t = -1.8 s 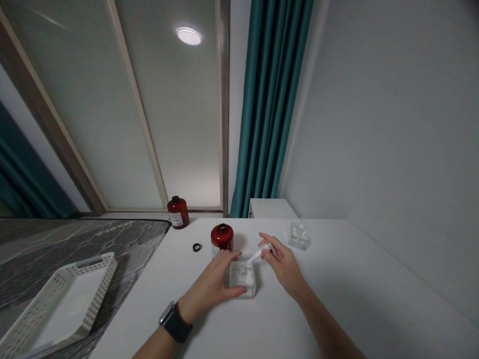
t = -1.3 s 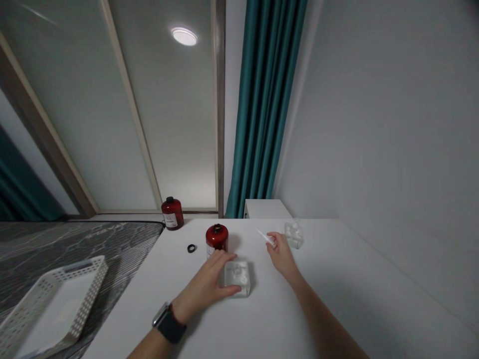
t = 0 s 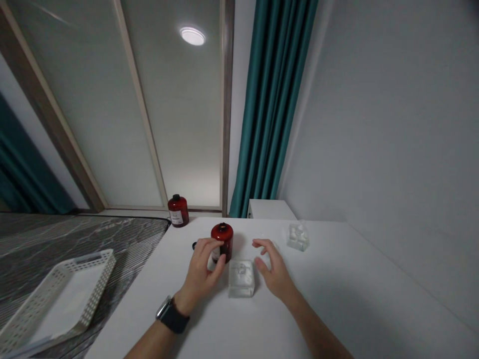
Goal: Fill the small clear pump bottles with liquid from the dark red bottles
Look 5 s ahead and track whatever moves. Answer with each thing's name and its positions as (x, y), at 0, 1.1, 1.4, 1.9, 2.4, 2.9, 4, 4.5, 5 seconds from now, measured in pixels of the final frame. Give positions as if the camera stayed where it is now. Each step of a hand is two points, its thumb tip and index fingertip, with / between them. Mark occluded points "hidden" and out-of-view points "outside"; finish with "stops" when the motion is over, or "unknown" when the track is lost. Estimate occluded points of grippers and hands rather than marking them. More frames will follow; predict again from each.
small clear square bottle: (242, 277) (241, 278) (241, 278) (249, 265) (252, 260) stops
dark red bottle without cap: (222, 241) (218, 253) (219, 254) (220, 257) (224, 263) (225, 263) (223, 262) (224, 261) (228, 260)
left hand: (221, 254)/(224, 245) (217, 264)/(217, 232) (227, 264)/(219, 235) (228, 263)/(219, 235) (235, 274)/(223, 239) (233, 271)/(225, 239) (227, 279)/(229, 244) (228, 277)/(229, 244) (232, 276)/(230, 244)
right hand: (257, 256)/(254, 242) (241, 296)/(235, 262) (240, 298)/(235, 262) (246, 282)/(247, 252) (246, 275)/(250, 245) (246, 271)/(252, 241) (245, 275)/(252, 234) (246, 275)/(251, 238) (250, 272)/(251, 235)

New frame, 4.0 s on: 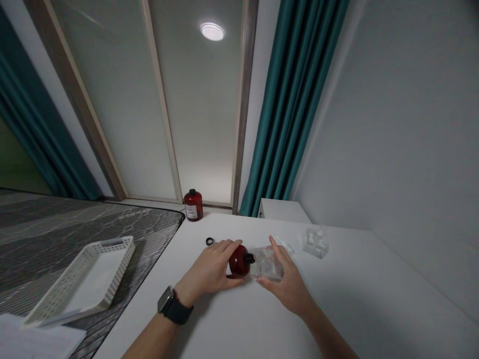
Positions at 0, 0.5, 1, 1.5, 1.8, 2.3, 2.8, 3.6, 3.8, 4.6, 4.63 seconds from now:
small clear square bottle: (267, 263) (267, 264) (271, 262) (277, 264) (278, 262) (279, 261) stops
dark red bottle without cap: (238, 261) (239, 260) (243, 259) (248, 263) stops
left hand: (242, 279)/(244, 244) (243, 277)/(245, 244) (247, 276)/(245, 243) (252, 278)/(249, 245) (253, 276)/(248, 244) stops
right hand: (260, 277)/(269, 235) (261, 277)/(267, 239) (265, 275)/(268, 236) (271, 277)/(273, 236) (271, 276)/(272, 234) stops

